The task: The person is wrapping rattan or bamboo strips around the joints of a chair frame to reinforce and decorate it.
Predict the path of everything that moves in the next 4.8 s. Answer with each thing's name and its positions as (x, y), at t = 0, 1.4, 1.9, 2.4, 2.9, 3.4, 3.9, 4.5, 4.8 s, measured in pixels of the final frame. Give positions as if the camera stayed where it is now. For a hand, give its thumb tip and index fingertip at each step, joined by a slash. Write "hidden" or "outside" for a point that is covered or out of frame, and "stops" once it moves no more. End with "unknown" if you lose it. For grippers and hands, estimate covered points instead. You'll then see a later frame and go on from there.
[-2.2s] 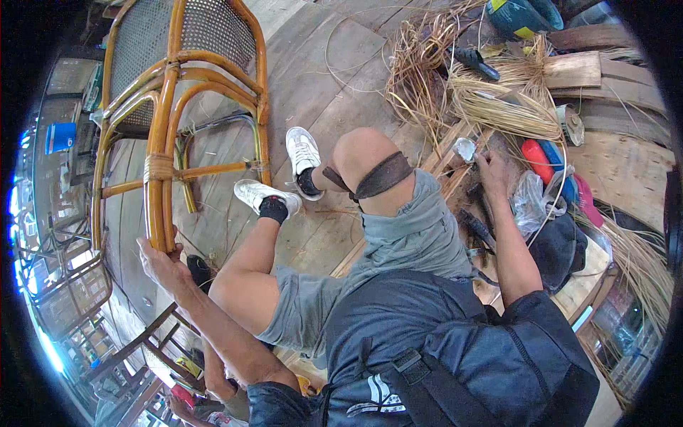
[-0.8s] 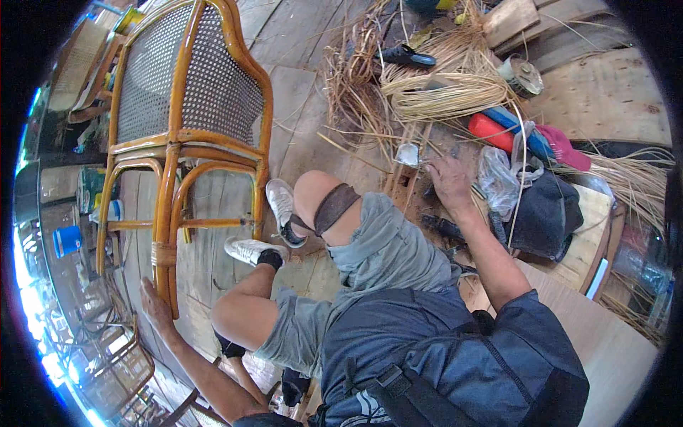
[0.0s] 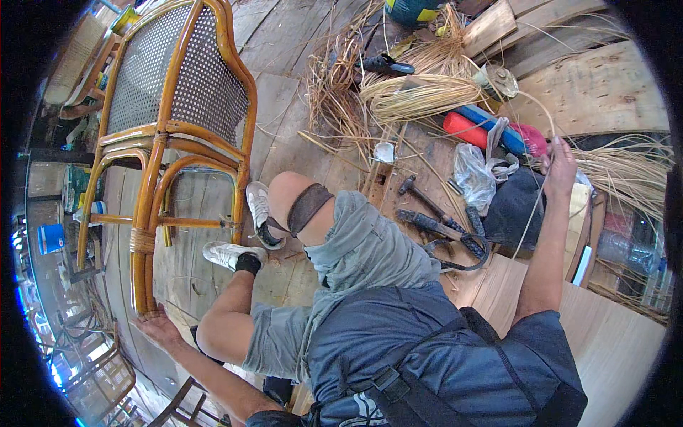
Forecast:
flat pale rattan strip: hidden hidden (433, 93) (415, 92) (394, 91) hidden hidden (285, 127) (200, 98)
left hand: (131, 316)/(138, 300) (153, 304)/(160, 291) (154, 299)/(161, 288) (158, 305)/(163, 292) (161, 310)/(162, 299) (167, 300)/(169, 293) (207, 293)/(205, 289) (210, 278)/(209, 275) (195, 246)/(191, 233)
right hand: (554, 139)/(548, 137) (460, 124)/(467, 142) (552, 127)/(544, 127) (561, 106)/(557, 108) (390, 103)/(389, 94) (492, 35)/(493, 25) (302, 121)/(302, 115) (284, 126)/(279, 126) (196, 148)/(193, 146)

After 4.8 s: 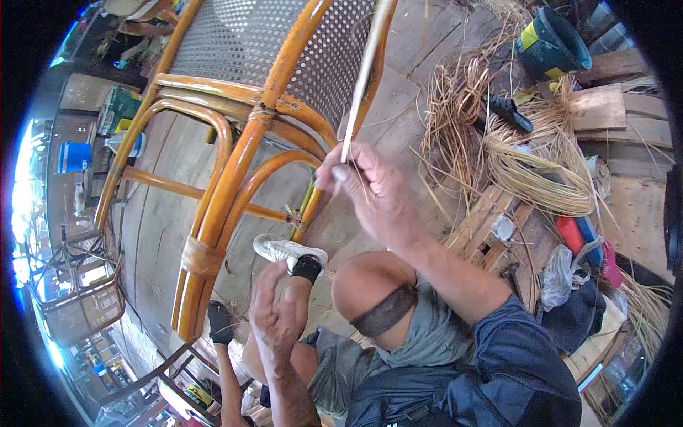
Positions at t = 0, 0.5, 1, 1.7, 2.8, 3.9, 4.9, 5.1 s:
flat pale rattan strip: (361, 91) (300, 249) (321, 261) (328, 252) (370, 282) (384, 295) (346, 290) (353, 287)
small dark-handled knife: hidden hidden hidden hidden hidden (460, 317) (398, 235) (380, 279)
left hand: (287, 287)/(281, 266) (230, 337)/(229, 328) (236, 378)/(243, 374) (225, 342)/(228, 339) (361, 340)/(365, 329) (381, 344)/(379, 342) (349, 315)/(348, 320) (355, 313)/(356, 321)
right hand: (334, 165)/(328, 159) (413, 134)/(410, 131) (412, 135)/(409, 139) (503, 104)/(500, 102) (519, 259)/(523, 258) (452, 334)/(458, 317) (390, 247)/(384, 226) (377, 289)/(382, 271)

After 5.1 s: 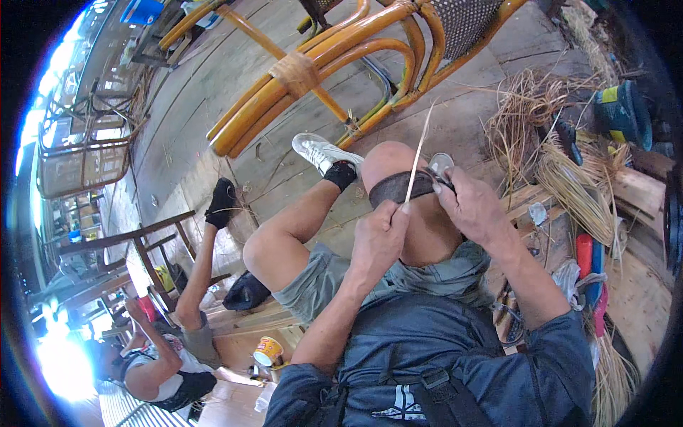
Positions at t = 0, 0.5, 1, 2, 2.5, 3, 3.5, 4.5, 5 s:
flat pale rattan strip: (412, 181) (397, 217) (401, 201) (419, 172) (398, 220) (395, 228) (412, 198) (425, 189) (408, 207)
small dark-handled knife: (443, 181) (424, 186) (463, 148) (437, 179) (422, 181) (434, 177) (458, 160) (462, 184) (470, 146)
left hand: (404, 207)/(396, 220) (337, 319)/(333, 332) (378, 250)/(375, 256) (412, 205)/(403, 211) (300, 367)/(295, 360) (372, 263)/(375, 254) (396, 219)/(395, 219) (411, 215)/(411, 220) (381, 252)/(379, 253)
right hand: (439, 187)/(446, 177) (424, 195)/(436, 188) (455, 161)/(463, 154) (438, 183)/(449, 177) (424, 189)/(436, 183) (435, 188)/(448, 182) (453, 170)/(465, 170) (459, 186)/(471, 186) (465, 155)/(472, 165)

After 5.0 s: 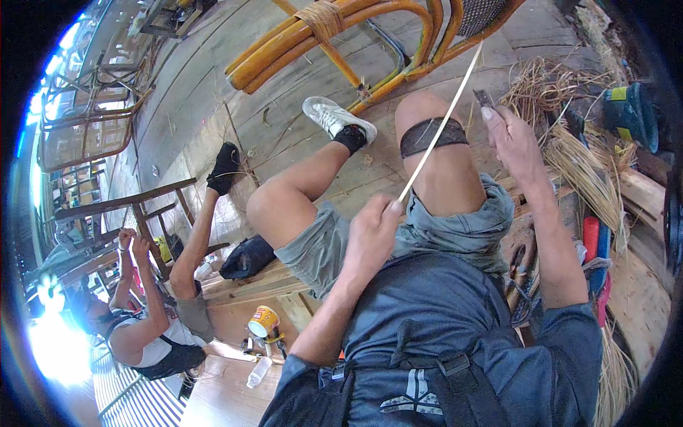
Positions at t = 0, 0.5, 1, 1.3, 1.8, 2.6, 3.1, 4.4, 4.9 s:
flat pale rattan strip: (424, 160) (412, 184) (366, 177) (329, 212) (403, 188) (427, 176) (412, 181) (394, 200) (406, 193)
small dark-handled knife: (487, 105) (454, 141) (447, 139) (452, 139) (451, 138) (480, 113) (446, 142) (449, 139) (462, 214)
left hand: (395, 204)/(392, 208) (345, 284)/(347, 284) (308, 282)/(304, 260) (346, 193)/(394, 218) (395, 190)/(399, 198) (430, 154)/(425, 167) (348, 294)/(344, 306) (312, 234)/(312, 217) (390, 217)/(392, 216)
right hand: (482, 111)/(488, 125) (454, 145)/(467, 144) (447, 147)/(462, 145) (452, 146)/(467, 144) (452, 146)/(467, 145) (474, 119)/(484, 126) (445, 146)/(460, 143) (447, 148)/(462, 143) (443, 207)/(441, 189)

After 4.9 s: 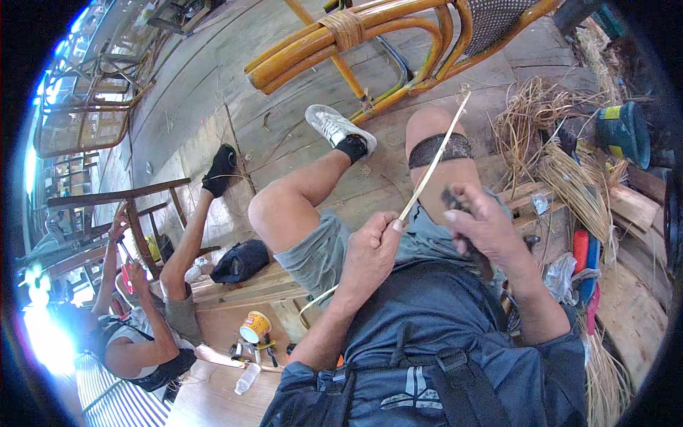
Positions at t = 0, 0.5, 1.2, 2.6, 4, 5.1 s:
flat pale rattan strip: (411, 203) (395, 215) (392, 235) (382, 237) (366, 275) (390, 207)
small dark-handled knife: (464, 224) (419, 254) (409, 274) (423, 245) (415, 252) (471, 232)
left hand: (395, 225)/(397, 225) (382, 234)/(385, 235) (371, 279)/(370, 273) (365, 263)/(368, 259) (328, 356)/(329, 349) (382, 227)/(377, 227)
right hand: (448, 217)/(445, 201) (388, 242)/(385, 230) (384, 266)/(380, 254) (392, 226)/(394, 221) (390, 216)/(391, 219) (466, 198)/(448, 193)

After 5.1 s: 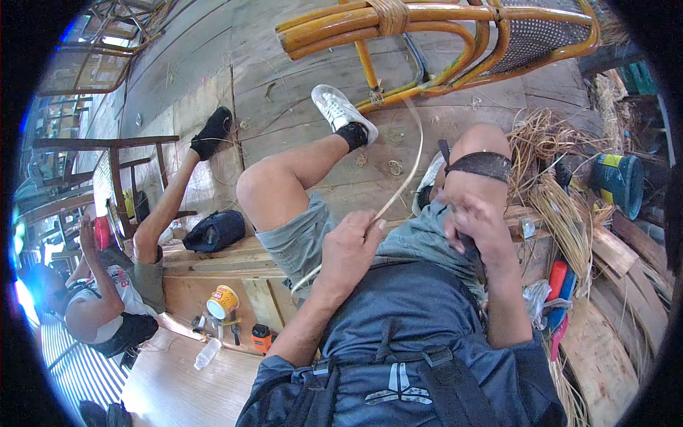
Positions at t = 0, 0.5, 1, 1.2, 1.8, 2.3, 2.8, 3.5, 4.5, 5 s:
rattan chair with woven cane seat: (464, 21) (464, 21) (464, 21) outside outside outside outside outside (490, 3) outside
flat pale rattan strip: (390, 203) (402, 183) (510, 132) (531, 109) (384, 123) (376, 120) (332, 194) (416, 25) (399, 3) hidden
small dark-handled knife: (466, 243) (515, 260) hidden hidden hidden hidden hidden hidden hidden hidden
left hand: (378, 221)/(372, 220) (391, 202)/(388, 199) (326, 118)/(315, 102) (287, 25)/(273, 25) (286, 39)/(304, 46) (280, 37)/(294, 39) (253, 77)/(281, 74) (296, 61)/(290, 57) (396, 34)/(380, 11) (341, 3)/(342, 0)
right hand: (469, 210)/(450, 201) (517, 242)/(513, 234) (647, 179)/(646, 162) (653, 208)/(650, 187) (386, 162)/(377, 163) (382, 150)/(369, 149) (335, 200)/(330, 194) (416, 44)/(412, 33) (412, 45)/(402, 37) (393, 90)/(376, 86)

